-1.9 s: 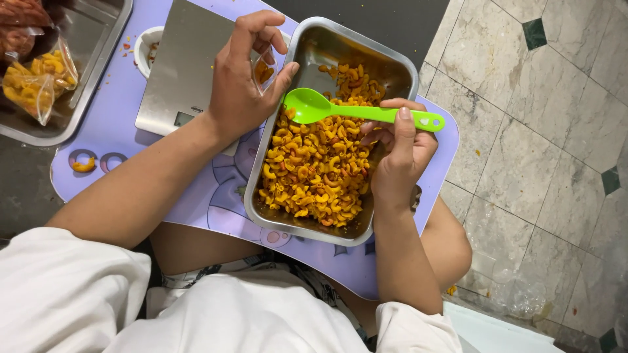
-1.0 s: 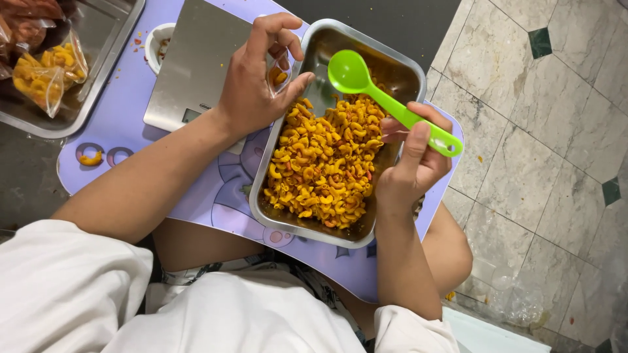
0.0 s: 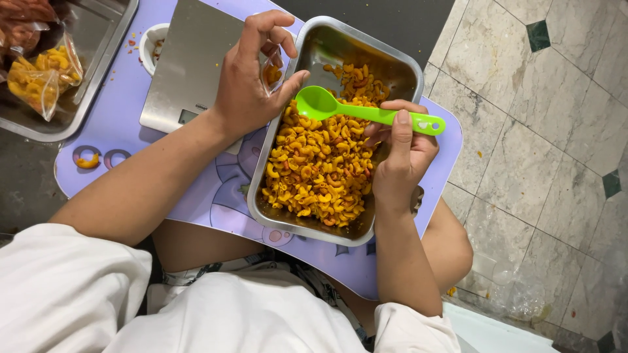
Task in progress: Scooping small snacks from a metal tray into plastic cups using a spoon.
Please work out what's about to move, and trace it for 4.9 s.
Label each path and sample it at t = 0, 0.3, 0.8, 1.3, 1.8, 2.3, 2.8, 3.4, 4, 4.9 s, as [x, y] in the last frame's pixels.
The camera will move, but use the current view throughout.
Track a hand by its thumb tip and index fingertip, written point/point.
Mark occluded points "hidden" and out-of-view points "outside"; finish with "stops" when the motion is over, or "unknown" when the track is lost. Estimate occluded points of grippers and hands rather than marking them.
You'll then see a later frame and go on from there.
green plastic spoon: [363, 112] [370, 110] [370, 88] [361, 119] [366, 115] [389, 102] [381, 96] [369, 112] [371, 111] [355, 105]
right hand: [403, 115]/[387, 108] [421, 116]/[402, 108] [413, 144]/[409, 113] [389, 128]/[377, 117] [408, 124]/[392, 115] [437, 131]/[425, 115] [417, 145]/[417, 114] [388, 125]/[380, 113] [403, 123]/[392, 109] [381, 148]/[381, 121]

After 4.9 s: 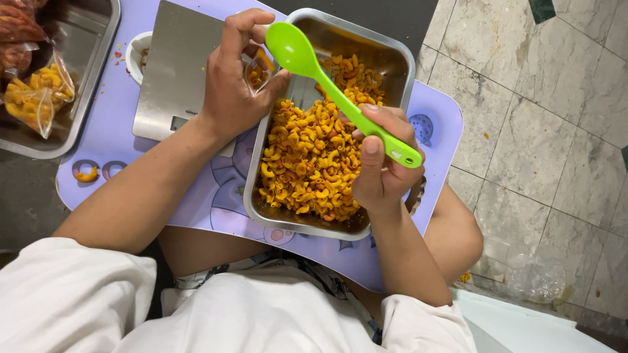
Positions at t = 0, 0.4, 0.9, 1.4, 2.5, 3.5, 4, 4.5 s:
green plastic spoon: [338, 95] [355, 88] [355, 86] [337, 95] [374, 101] [363, 100] [360, 92] [366, 89]
small clear plastic snack bag: [258, 73] [256, 74] [262, 75] [258, 74] [245, 66] [204, 64] [190, 52] [190, 52]
left hand: [288, 72]/[267, 20] [287, 69]/[268, 25] [293, 76]/[278, 27] [294, 75]/[254, 3] [222, 52]/outside [225, 41]/[212, 1] [190, 9]/[142, 11] [188, 3]/[142, 5]
right hand: [368, 138]/[367, 109] [385, 116]/[384, 95] [406, 101]/[393, 86] [374, 141]/[372, 114] [396, 119]/[391, 102] [383, 114]/[379, 100] [388, 106]/[383, 92] [392, 101]/[385, 88]

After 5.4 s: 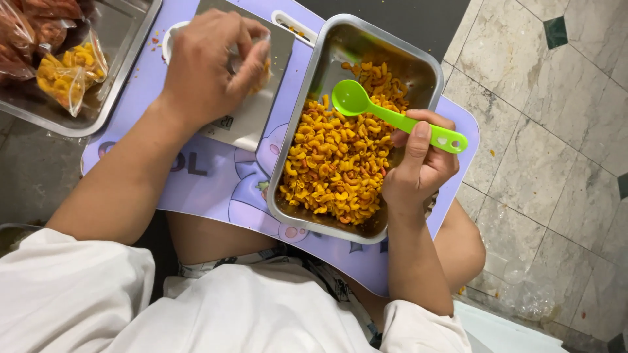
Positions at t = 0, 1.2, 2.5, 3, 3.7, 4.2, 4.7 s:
green plastic spoon: [391, 117] [368, 169] [372, 170] [412, 196] [354, 188] [363, 172] [387, 163]
small clear plastic snack bag: [255, 69] [243, 160] hidden hidden [280, 341] hidden hidden
left hand: [263, 47]/[244, 59] [260, 157]/[241, 171] unknown
right hand: [423, 125]/[409, 116] [376, 172]/[378, 167] [386, 171]/[380, 156] [378, 182]/[388, 192] [354, 194]/[361, 184] [366, 177]/[372, 171] [389, 169]/[397, 165]

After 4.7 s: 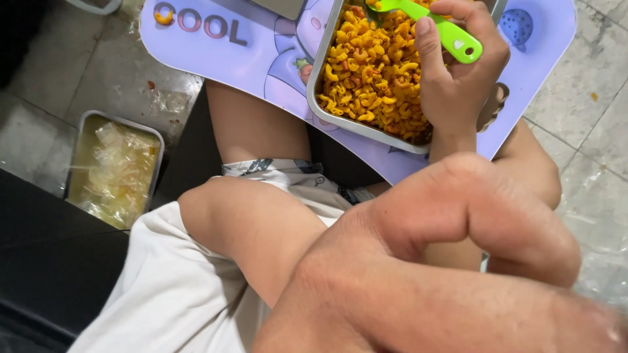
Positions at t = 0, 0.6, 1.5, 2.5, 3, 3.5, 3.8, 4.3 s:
green plastic spoon: [420, 15] [426, 39] [388, 32] outside outside outside outside outside
small clear plastic snack bag: hidden hidden [296, 146] outside outside outside outside outside
left hand: [224, 99]/[209, 92] [289, 129]/[275, 124] [332, 153]/[338, 32] outside outside outside outside outside
right hand: [422, 25]/[432, 15] [427, 47]/[437, 32] [388, 42]/[395, 29] [406, 10]/outside [419, 2]/outside outside outside outside

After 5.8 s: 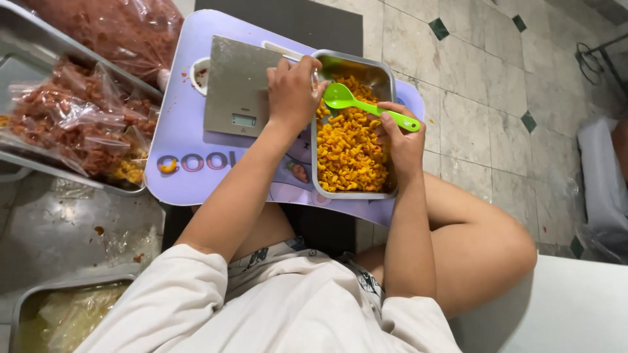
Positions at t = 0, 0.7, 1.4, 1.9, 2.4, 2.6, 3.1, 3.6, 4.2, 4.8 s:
green plastic spoon: [370, 108] [368, 105] [362, 103] [365, 90] [366, 91] [362, 94] [367, 92] [354, 96] [354, 109] [354, 109]
small clear plastic snack bag: [316, 83] [314, 79] [307, 78] [308, 89] [306, 83] [301, 87] [300, 87] [300, 82] [299, 84] [295, 85]
right hand: [383, 115]/[381, 104] [383, 111]/[380, 102] [381, 105]/[373, 96] [380, 85]/[376, 81] [382, 83]/[378, 78] [395, 79]/[390, 76] [398, 79]/[393, 79] [399, 82]/[401, 76] [395, 95]/[414, 94] [395, 97]/[418, 95]

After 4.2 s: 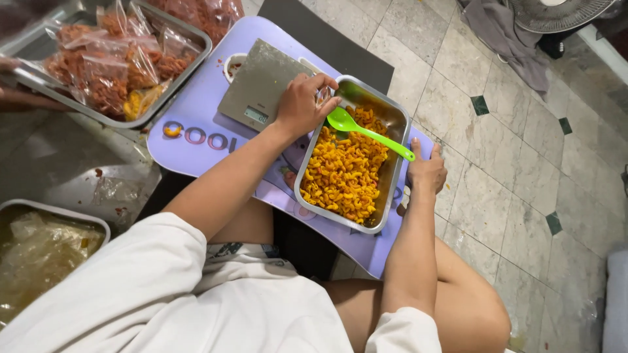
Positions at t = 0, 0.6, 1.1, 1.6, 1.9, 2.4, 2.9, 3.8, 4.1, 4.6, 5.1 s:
green plastic spoon: [368, 133] [368, 133] [368, 133] [368, 133] [368, 133] [368, 133] [368, 133] [357, 127] [356, 132] [373, 143] [369, 155]
small clear plastic snack bag: [323, 96] [319, 97] [322, 97] [321, 98] [319, 97] [318, 100] [320, 94] [333, 103] [332, 98] [322, 95] [337, 108]
left hand: [336, 101]/[334, 90] [334, 98]/[331, 86] [336, 101]/[334, 88] [335, 102]/[333, 90] [334, 102]/[332, 90] [332, 105]/[330, 90] [335, 101]/[336, 86] [345, 110]/[354, 90] [346, 109]/[352, 87] [344, 96]/[343, 74] [347, 110]/[355, 83]
right hand: [415, 139]/[435, 145] [414, 140]/[438, 146] [420, 145]/[437, 150] [419, 146]/[435, 152] [418, 147]/[432, 151] [417, 147]/[432, 150] [419, 149]/[440, 141] [372, 155]/[380, 133] [371, 149]/[376, 145] [394, 151]/[395, 147] [393, 162]/[391, 160]

